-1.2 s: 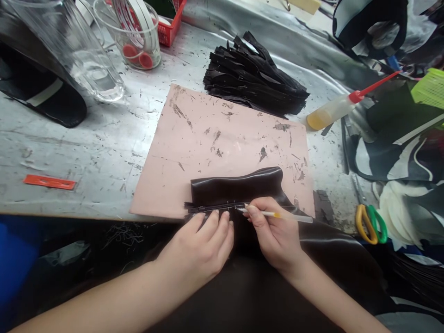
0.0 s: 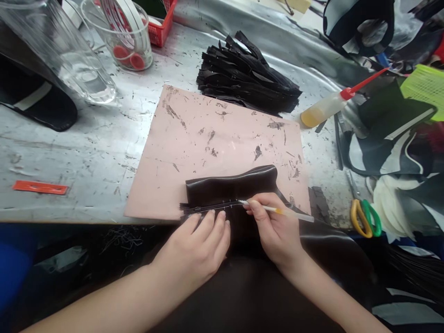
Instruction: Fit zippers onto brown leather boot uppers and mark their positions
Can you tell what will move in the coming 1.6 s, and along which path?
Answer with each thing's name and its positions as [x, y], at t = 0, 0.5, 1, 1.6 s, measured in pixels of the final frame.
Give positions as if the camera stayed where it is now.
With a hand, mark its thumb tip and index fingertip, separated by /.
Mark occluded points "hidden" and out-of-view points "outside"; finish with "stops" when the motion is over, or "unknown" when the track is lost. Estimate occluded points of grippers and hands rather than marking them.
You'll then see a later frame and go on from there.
white marking pen: [276, 210] [284, 209] [392, 241] hidden
brown leather boot upper: [246, 217] [248, 217] [253, 218] [258, 220]
left hand: [221, 240]/[229, 225] [227, 241]/[229, 224] [223, 249]/[224, 227] [199, 207]/[187, 209]
right hand: [255, 204]/[249, 208] [260, 201]/[254, 205] [337, 209]/[318, 216] [292, 181]/[285, 175]

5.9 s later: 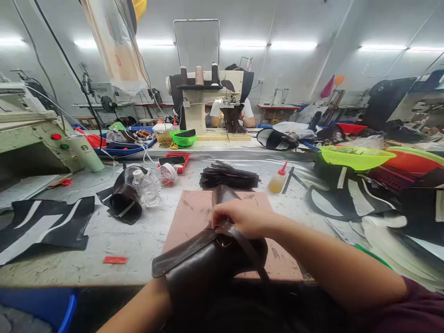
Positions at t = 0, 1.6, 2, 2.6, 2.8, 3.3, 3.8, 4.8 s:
brown leather boot upper: [215, 250] [202, 225] [209, 228] [230, 201] [243, 146] [263, 146] stops
right hand: [223, 234]/[217, 230] [220, 224]/[225, 225] [244, 250]/[251, 252] [247, 169]/[248, 176] [246, 131]/[249, 136] [230, 176]/[228, 176] [222, 182]/[225, 183] [238, 158]/[240, 157]

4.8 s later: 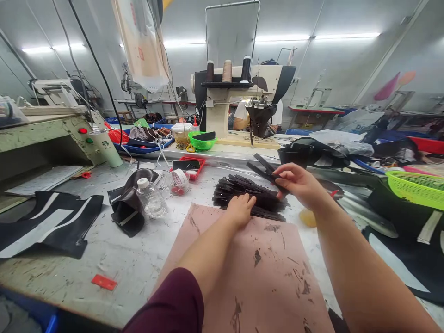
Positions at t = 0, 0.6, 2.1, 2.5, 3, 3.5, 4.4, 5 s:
brown leather boot upper: [128, 203] [128, 203] [128, 203] [128, 203] [101, 194] [75, 207] [243, 215] [250, 221]
dark zipper: [267, 173] [245, 324] [260, 316] [265, 330] [260, 331] [255, 332] stops
left hand: [254, 213]/[254, 200] [252, 266]/[252, 280] [208, 297]/[201, 307] [164, 252]/[166, 252] [97, 186]/[101, 187] unknown
right hand: [270, 183]/[272, 179] outside outside/[241, 315] outside/[238, 332] unknown

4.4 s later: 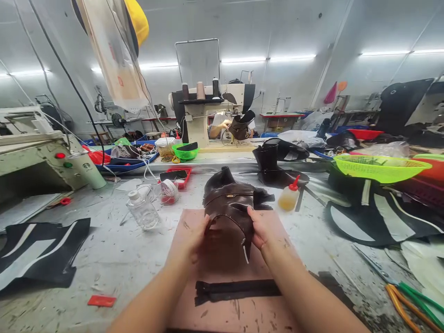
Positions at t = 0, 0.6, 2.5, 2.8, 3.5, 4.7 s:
brown leather boot upper: [229, 208] [234, 211] [235, 237] [236, 238] [238, 238] [239, 236]
dark zipper: [239, 290] [239, 290] [221, 299] [222, 299] [236, 296] [214, 296]
right hand: [245, 205]/[240, 207] [251, 204]/[254, 207] [230, 280]/[240, 302] [230, 278]/[240, 302] [243, 281]/[247, 261] [290, 280]/[291, 277]

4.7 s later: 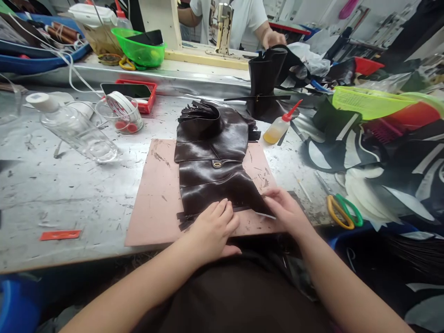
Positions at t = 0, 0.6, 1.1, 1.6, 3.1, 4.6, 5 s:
brown leather boot upper: [216, 168] [215, 164] [216, 161] [213, 159] [213, 158] [224, 162] [225, 162]
dark zipper: [189, 220] [186, 218] [189, 214] [186, 213] [185, 212] [198, 218] [198, 217]
scissors with yellow and green handles: [336, 202] [336, 202] [336, 202] [332, 198] [332, 237] [331, 203] [331, 203]
left hand: [240, 252]/[235, 216] [249, 245]/[241, 214] [257, 228]/[253, 201] [256, 231]/[253, 203] [251, 218]/[252, 198] [256, 201]/[254, 205] [258, 216]/[253, 202]
right hand: [263, 200]/[262, 198] [259, 192]/[263, 193] [265, 195]/[264, 196] [347, 210]/[348, 190] [319, 230]/[314, 225] [268, 203]/[269, 207] [312, 226]/[302, 238]

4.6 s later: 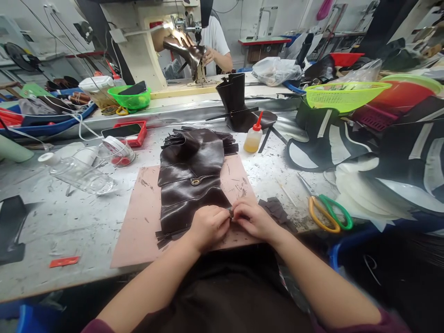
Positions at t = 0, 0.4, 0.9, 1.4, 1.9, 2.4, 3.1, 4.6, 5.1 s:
brown leather boot upper: [193, 183] [190, 185] [171, 183] [193, 233] [173, 231] [203, 246] [189, 235] [190, 244] [190, 241]
dark zipper: [168, 239] [163, 238] [161, 224] [159, 206] [168, 206] [177, 215] [191, 230] [169, 249] [168, 249]
left hand: [227, 216]/[228, 220] [223, 232]/[218, 219] [154, 217]/[157, 207] [128, 217]/[135, 212] [149, 214]/[150, 212] unknown
right hand: [238, 217]/[238, 221] [268, 239]/[267, 251] [164, 177]/[169, 178] [203, 161]/[203, 157] [193, 245]/[187, 243] [211, 251]/[214, 260] [172, 275]/[180, 273] [175, 260]/[187, 263] [175, 252]/[187, 255]

